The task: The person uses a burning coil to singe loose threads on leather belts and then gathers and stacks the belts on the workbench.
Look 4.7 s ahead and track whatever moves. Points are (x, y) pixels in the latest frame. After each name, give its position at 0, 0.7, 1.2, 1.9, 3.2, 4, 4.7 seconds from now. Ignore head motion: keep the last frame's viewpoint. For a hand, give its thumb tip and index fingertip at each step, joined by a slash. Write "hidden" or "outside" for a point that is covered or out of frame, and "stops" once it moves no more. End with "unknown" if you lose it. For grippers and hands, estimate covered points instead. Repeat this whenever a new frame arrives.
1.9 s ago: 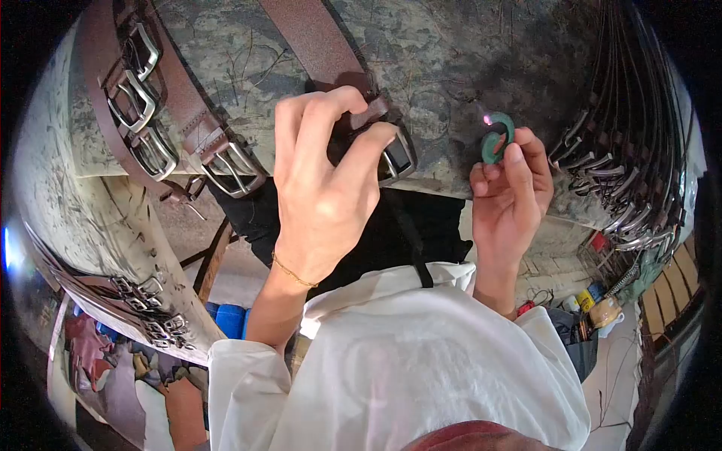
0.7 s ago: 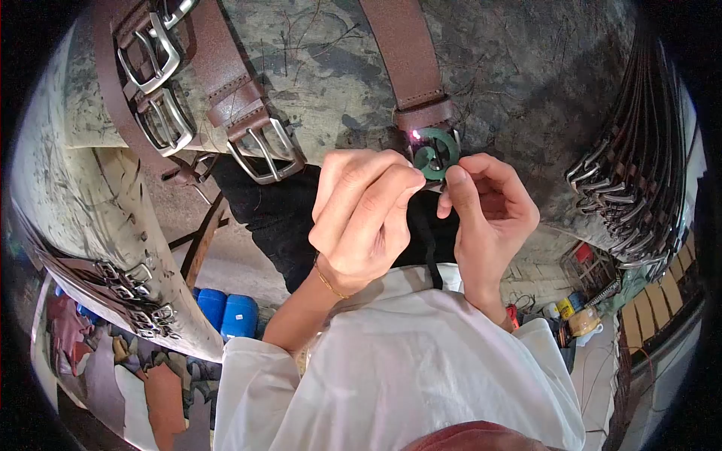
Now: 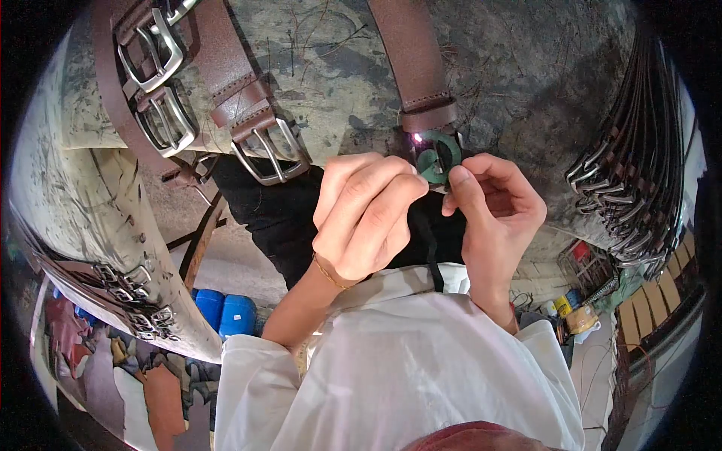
green burning coil: (437, 156) (515, 161) (475, 150) (465, 148) (586, 246) (587, 310) (529, 172)
brown leather belt with silver buckle: (416, 70) (418, 73) (409, 61) (403, 52) outside (485, 86) (476, 85)
left hand: (405, 178)/(415, 174) (397, 162)/(410, 144) (422, 140)/(450, 127) (426, 134)/(444, 130) (475, 190)/(450, 143) (463, 157)/(485, 135) (451, 166)/(456, 163)
right hand: (454, 170)/(460, 161) (532, 178)/(534, 170) (488, 170)/(497, 161) (479, 168)/(488, 160) (581, 246)/(583, 240) (585, 313)/(596, 296) (546, 188)/(551, 164)

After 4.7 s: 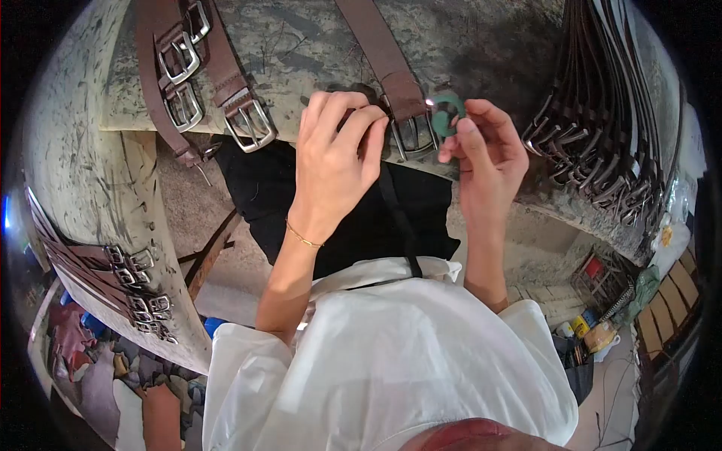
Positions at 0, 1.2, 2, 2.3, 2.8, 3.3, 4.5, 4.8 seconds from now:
green burning coil: (446, 113) (483, 111) (431, 70) (429, 76) (424, 79) (429, 78) (434, 71) (473, 52)
brown leather belt with silver buckle: (385, 59) (377, 59) (376, 40) (373, 38) (372, 35) (374, 33) (371, 24) (374, 32)
left hand: (377, 121)/(376, 114) (383, 110)/(382, 86) (393, 115)/(419, 100) (400, 120)/(424, 106) (404, 128)/(426, 105) (399, 119)/(418, 103) (416, 141)/(422, 134) (412, 118)/(396, 97)
right hand: (466, 122)/(467, 103) (495, 121)/(497, 105) (451, 71)/(448, 57) (445, 74)/(442, 59) (442, 76)/(438, 63) (446, 77)/(442, 64) (458, 68)/(448, 54) (489, 53)/(478, 37)

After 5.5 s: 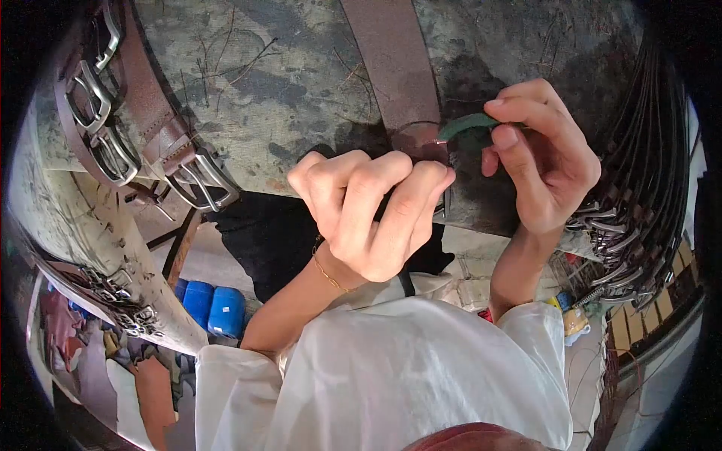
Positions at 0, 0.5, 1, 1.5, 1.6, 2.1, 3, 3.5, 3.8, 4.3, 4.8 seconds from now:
green burning coil: (467, 126) (503, 123) (523, 293) (565, 253) (561, 259) (561, 281) (527, 212) (556, 160) (476, 186) (463, 188) (498, 173)
brown leather belt with silver buckle: (399, 79) (407, 91) (527, 71) (549, 90) (549, 90) (426, 164) (419, 80) (417, 91) (414, 101) (408, 94) (413, 116)
left hand: (438, 171)/(435, 167) (442, 186)/(437, 168) (460, 203)/(480, 157) (433, 232)/(451, 202) (414, 234)/(429, 211) (383, 212)/(393, 190) (406, 193)/(429, 167) (399, 168)/(420, 167) (400, 164)/(422, 172) (402, 164)/(422, 167) (398, 170)/(417, 175)
right hand: (501, 124)/(493, 104) (529, 116)/(524, 94) (532, 290)/(535, 279) (562, 261)/(566, 260) (560, 269)/(566, 266) (558, 284)/(565, 274) (545, 228)/(556, 211) (570, 186)/(571, 150) (487, 202)/(503, 181) (474, 200)/(489, 183) (510, 187)/(521, 165)

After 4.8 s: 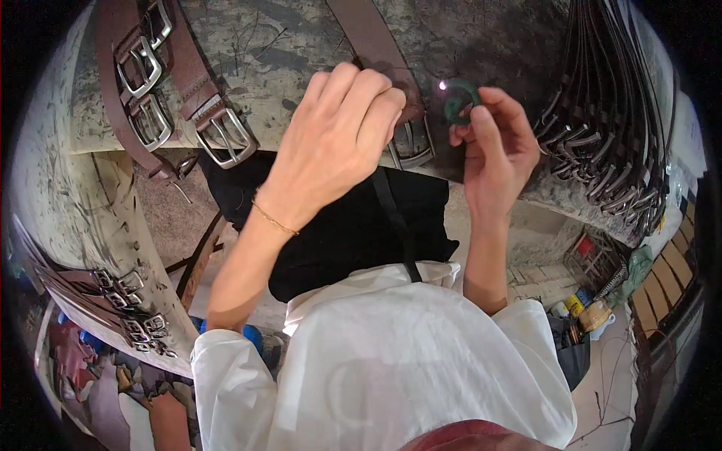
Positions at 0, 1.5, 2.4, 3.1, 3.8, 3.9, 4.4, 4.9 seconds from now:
green burning coil: (460, 100) (396, 77) (562, 251) (554, 213) (535, 206) (525, 183) (497, 138) (503, 131)
brown leather belt with silver buckle: (375, 47) (357, 32) outside outside (395, 62) (386, 46) outside outside
left hand: (380, 110)/(392, 99) (380, 127)/(380, 124) (427, 143)/(455, 99) (451, 135)/(436, 108) (392, 173)/(401, 148) (402, 179)/(386, 154) (404, 193)/(435, 131) (397, 175)/(405, 158)
right hand: (473, 108)/(476, 90) (417, 63)/(401, 52) (565, 259)/(573, 245) (559, 223)/(561, 216) (540, 218)/(543, 197) (525, 196)/(523, 174) (501, 152)/(495, 136) (502, 140)/(496, 131)

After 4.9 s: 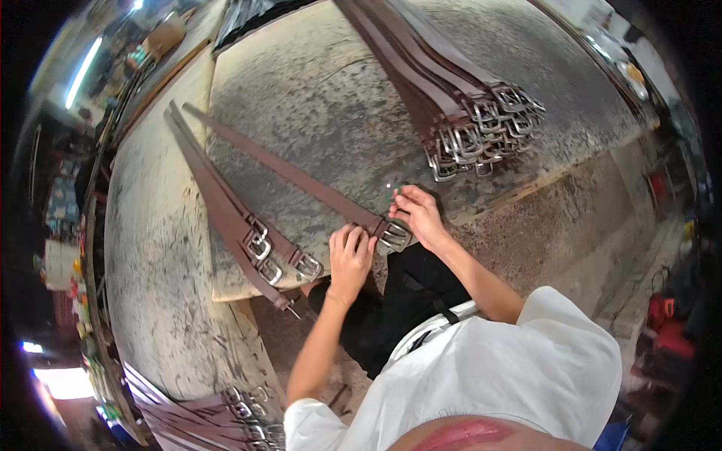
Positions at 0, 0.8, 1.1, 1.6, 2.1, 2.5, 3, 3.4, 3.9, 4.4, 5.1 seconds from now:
green burning coil: (396, 192) (410, 190) (438, 187) (515, 252) (557, 235) (556, 227) (552, 219) (553, 221) (552, 193) (523, 121) (562, 173)
brown leather belt with silver buckle: (296, 177) (333, 170) (342, 157) (377, 194) (440, 75) (445, 72) (443, 70) (425, 91) (458, 71) (442, 68) (448, 61)
left hand: (374, 242)/(367, 231) (396, 227)/(402, 235) (368, 178)/(379, 184) (218, 98)/(228, 96) outside outside outside (385, 19)/(384, 20) (406, 52)/(395, 45) (505, 189)/(515, 161) (480, 140)/(478, 112)
right hand: (399, 195)/(395, 195) (420, 192)/(420, 186) (448, 193)/(448, 184) (516, 256)/(515, 250) (561, 232)/(557, 235) (560, 224)/(558, 226) (557, 216)/(555, 217) (557, 218)/(555, 217) (555, 189)/(552, 192) (528, 130)/(523, 131) (565, 181)/(562, 179)

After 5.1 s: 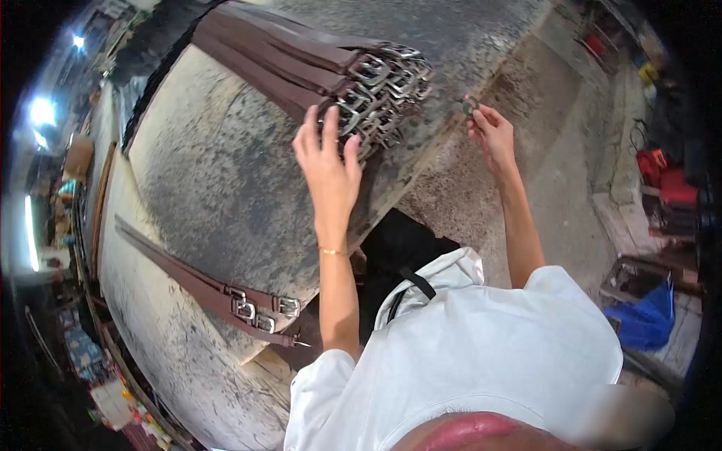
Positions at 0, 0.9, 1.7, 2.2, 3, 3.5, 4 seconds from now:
green burning coil: (470, 105) (477, 97) (453, 145) (458, 134) (458, 100) (455, 103) hidden
left hand: (352, 138)/(334, 114) (333, 211)/(325, 206) (337, 211)/(333, 210) (338, 210)/(335, 210) (338, 208)/(335, 209) (338, 208)/(335, 209) (271, 421)/(263, 394)
right hand: (479, 110)/(475, 107) (481, 103)/(479, 98) (457, 127)/(438, 117) (460, 120)/(448, 116) (456, 92)/(451, 92) (463, 73)/(455, 72) (671, 203)/(671, 168)

